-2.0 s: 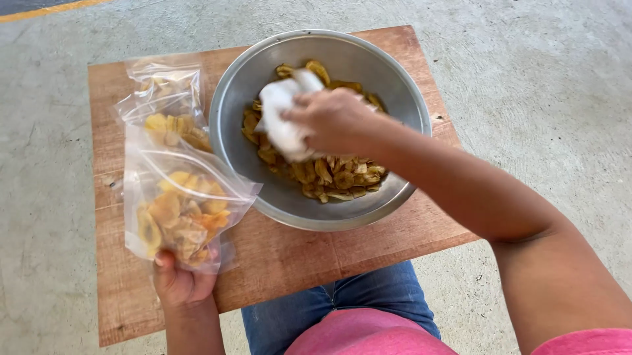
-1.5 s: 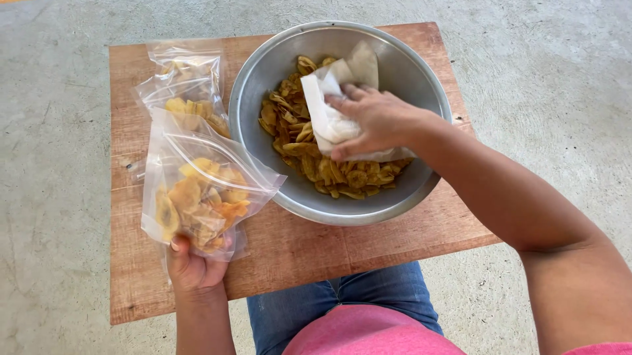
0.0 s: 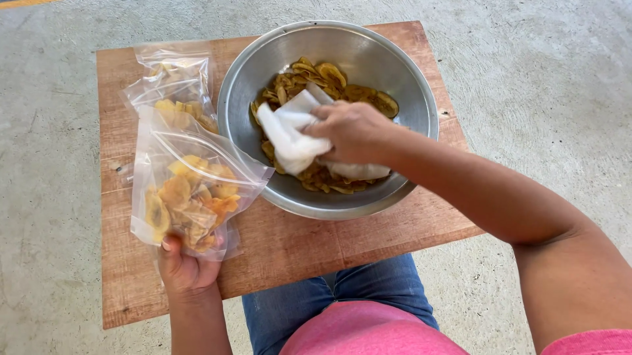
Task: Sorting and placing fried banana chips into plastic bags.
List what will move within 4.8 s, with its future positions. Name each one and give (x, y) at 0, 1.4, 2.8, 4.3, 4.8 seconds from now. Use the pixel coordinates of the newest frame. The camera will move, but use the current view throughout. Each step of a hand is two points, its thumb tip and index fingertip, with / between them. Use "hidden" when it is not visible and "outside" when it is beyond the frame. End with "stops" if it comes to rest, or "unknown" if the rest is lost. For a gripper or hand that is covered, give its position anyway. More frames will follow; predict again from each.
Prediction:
white paper towel: (311, 133) (321, 122) (325, 128) (326, 106) (318, 127)
right hand: (318, 162)/(300, 137) (307, 144)/(294, 123) (327, 162)/(314, 126) (308, 122)/(306, 77) (313, 148)/(297, 118)

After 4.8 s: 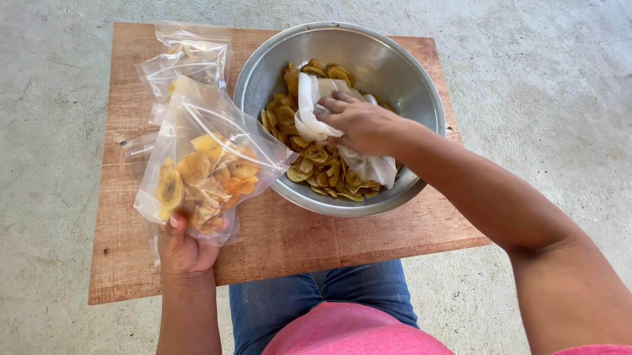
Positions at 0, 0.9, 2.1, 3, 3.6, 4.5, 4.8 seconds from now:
clear zip bag of banana chips: (207, 166) (239, 159) (263, 179) (261, 178) (261, 182) (274, 185) (276, 189)
white paper towel: (341, 123) (356, 96) stops
left hand: (179, 215)/(193, 177) (201, 204)/(206, 166) (232, 216)/(228, 178) (230, 217)/(230, 180) (230, 217)/(231, 179) (243, 220)/(246, 179) (242, 220)/(248, 179)
right hand: (328, 146)/(315, 114) (345, 133)/(334, 102) (376, 138)/(378, 139) (327, 150)/(310, 136) (337, 179)/(319, 154) (335, 167)/(330, 152) (344, 184)/(326, 159)

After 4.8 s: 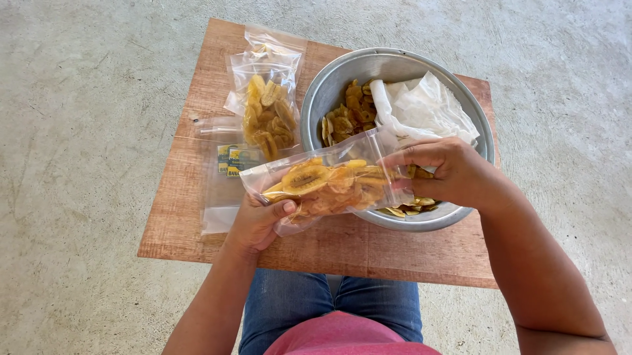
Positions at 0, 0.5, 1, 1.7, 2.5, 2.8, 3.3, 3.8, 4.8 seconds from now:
clear zip bag of banana chips: (329, 181) (330, 182) (330, 181) (338, 189) (328, 163) (294, 141) (311, 154) (330, 173) (333, 169)
slender banana chip: hidden (374, 156) (358, 164) hidden hidden hidden hidden hidden hidden
small banana chip: hidden hidden hidden hidden hidden hidden (404, 174) (374, 150) (340, 147)
left hand: (293, 204)/(299, 168) (296, 208)/(303, 170) (296, 208)/(300, 171) (305, 211)/(308, 176) (286, 192)/(296, 167) (259, 183)/(272, 158) (279, 188)/(279, 163) (292, 202)/(293, 173) (293, 203)/(297, 171)
right hand: (395, 189)/(383, 163) (400, 155)/(397, 143) (386, 163)/(379, 157) (389, 174)/(379, 167) (408, 132)/(402, 120) (397, 195)/(407, 184) (409, 175)/(412, 171) (388, 152)/(386, 144) (363, 149)/(356, 146)

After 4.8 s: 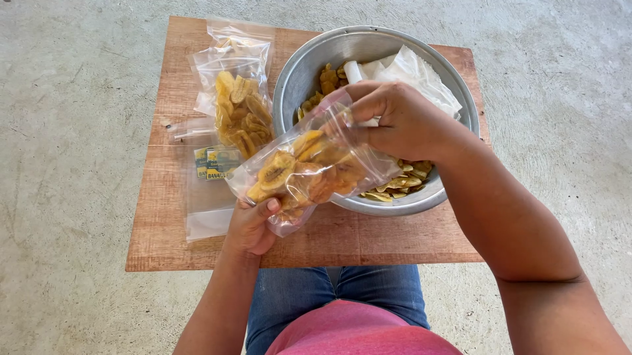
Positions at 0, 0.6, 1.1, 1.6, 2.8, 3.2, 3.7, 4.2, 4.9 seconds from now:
clear zip bag of banana chips: (311, 163) (285, 143) (283, 141) (282, 145) (311, 170) (316, 168) (314, 168) (320, 180) (321, 177)
long yellow banana chip: hidden hidden hidden (391, 170) (362, 141) (360, 131) (353, 141) (354, 145) (337, 155)
left hand: (276, 201)/(279, 167) (255, 194)/(260, 163) (253, 196)/(261, 163) (252, 197)/(262, 167) (287, 212)/(278, 172) (290, 214)/(283, 170) (282, 213)/(279, 171) (293, 224)/(297, 177) (296, 221)/(294, 175)
right hand: (336, 139)/(329, 136) (370, 140)/(357, 130) (399, 179)/(397, 172) (403, 168)/(405, 166) (382, 126)/(382, 126) (390, 115)/(398, 119) (375, 143)/(370, 127) (375, 137)/(370, 130) (359, 147)/(351, 141)

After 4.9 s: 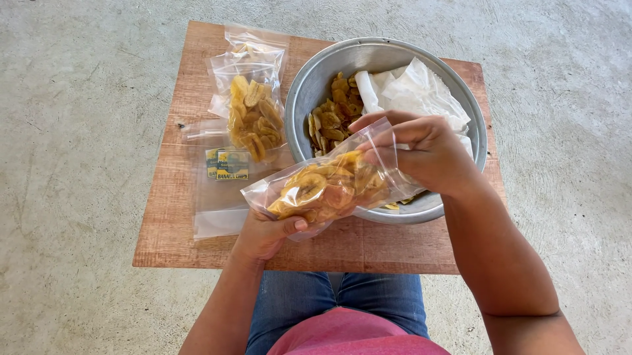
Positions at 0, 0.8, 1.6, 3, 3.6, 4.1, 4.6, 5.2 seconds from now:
clear zip bag of banana chips: (331, 180) (287, 140) (302, 151) (324, 166) (323, 167) (333, 160) (293, 146) (297, 152)
long yellow banana chip: (348, 160) (277, 110) (300, 126) (334, 144) (331, 141) hidden hidden hidden
oval banana chip: hidden hidden (404, 117) (365, 144) (344, 157) (348, 140) (304, 123) (312, 134)
left hand: (304, 223)/(304, 177) (269, 188)/(269, 162) (280, 198)/(277, 170) (295, 210)/(294, 173) (278, 197)/(293, 172) (306, 220)/(308, 171) (267, 208)/(271, 172) (269, 200)/(273, 172)
right hand: (370, 152)/(362, 146) (383, 162)/(373, 150) (416, 115)/(411, 113) (383, 138)/(376, 135) (364, 140)/(355, 139) (371, 123)/(363, 116) (379, 106)/(369, 95) (362, 158)/(372, 154)

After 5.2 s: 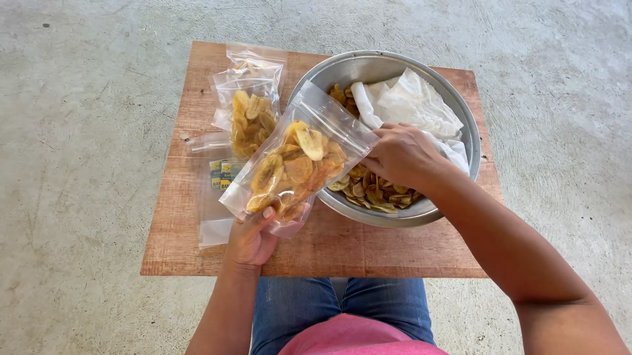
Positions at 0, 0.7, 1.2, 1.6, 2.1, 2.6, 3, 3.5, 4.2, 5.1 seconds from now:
clear zip bag of banana chips: (296, 161) (315, 176) (325, 183) (319, 180) (315, 172) (278, 154) (282, 158) (306, 171) (316, 182) (346, 144)
oval banana chip: (310, 143) (332, 161) (344, 172) hidden hidden hidden hidden hidden hidden hidden
broad yellow banana chip: hidden (381, 138) (372, 180) (352, 178) (349, 169) (296, 143) (304, 148) (334, 165) (354, 180) (370, 128)
small banana chip: hidden hidden hidden hidden hidden hidden hidden (399, 148) (336, 156) hidden
left hand: (270, 207)/(274, 181) (283, 218)/(283, 183) (290, 221)/(289, 184) (285, 218)/(284, 182) (279, 211)/(282, 180) (247, 201)/(260, 171) (252, 204)/(262, 172) (268, 208)/(270, 181) (283, 221)/(285, 184) (271, 208)/(280, 160)
right hand: (360, 163)/(370, 160) (400, 137)/(395, 132) (391, 177)/(385, 168) (385, 168)/(375, 158) (381, 166)/(361, 159) (381, 184)/(374, 163) (385, 178)/(389, 173) (408, 143)/(405, 145) (352, 154)/(344, 154) (392, 109)/(387, 104)

